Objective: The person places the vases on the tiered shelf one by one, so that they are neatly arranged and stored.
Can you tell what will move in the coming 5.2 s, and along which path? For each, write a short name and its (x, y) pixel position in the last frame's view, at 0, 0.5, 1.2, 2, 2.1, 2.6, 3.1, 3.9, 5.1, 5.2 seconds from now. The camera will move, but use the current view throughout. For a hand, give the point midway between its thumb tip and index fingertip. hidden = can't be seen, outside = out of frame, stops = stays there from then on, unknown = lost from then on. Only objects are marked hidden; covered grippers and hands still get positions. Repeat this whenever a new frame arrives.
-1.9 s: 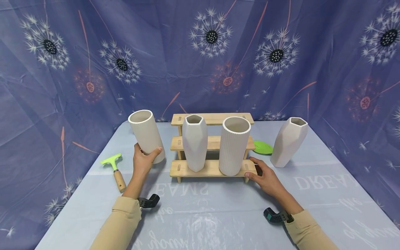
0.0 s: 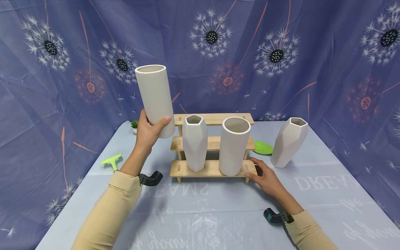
white ribbed cylindrical vase: (156, 100) (163, 90) (176, 87) (187, 90) (188, 90) (190, 91) stops
left hand: (161, 112) (168, 103) (180, 100) (189, 101) (190, 100) (193, 100) (195, 102) (189, 105) (168, 128) (167, 131)

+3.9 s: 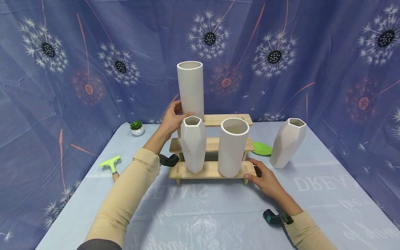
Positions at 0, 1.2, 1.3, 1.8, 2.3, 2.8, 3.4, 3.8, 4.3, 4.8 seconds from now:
left hand: (188, 106) (167, 130) (165, 132) (165, 150) (170, 164) (175, 168) stops
right hand: (248, 168) (248, 168) (248, 168) (248, 168) (248, 168) (248, 168) (248, 168) (249, 167) (259, 167) (271, 168)

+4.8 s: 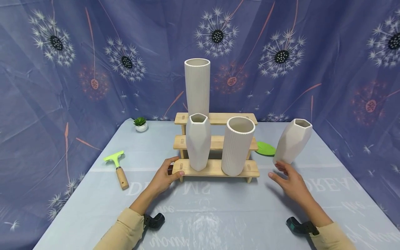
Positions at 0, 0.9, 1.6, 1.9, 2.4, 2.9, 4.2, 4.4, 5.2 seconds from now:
white faceted vase: (293, 144) (293, 144) (293, 144) (292, 143) (291, 142) (290, 142) (292, 133) (290, 129) (286, 112)
right hand: (275, 168) (293, 166) (291, 159) (290, 158) (288, 155) (287, 153) (288, 147) (288, 143) (281, 126)

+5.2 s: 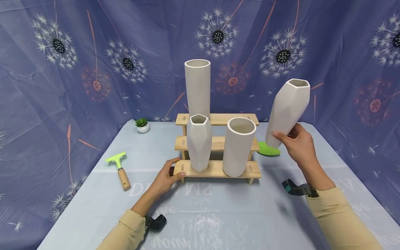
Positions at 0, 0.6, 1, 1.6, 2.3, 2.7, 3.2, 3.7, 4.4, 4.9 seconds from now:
white faceted vase: (287, 112) (281, 100) (272, 95) (259, 90) (250, 89) (244, 90) (242, 89) (239, 89) stops
right hand: (283, 127) (274, 115) (266, 110) (254, 106) (246, 104) (242, 105) (239, 103) (236, 103) (239, 104) (249, 104)

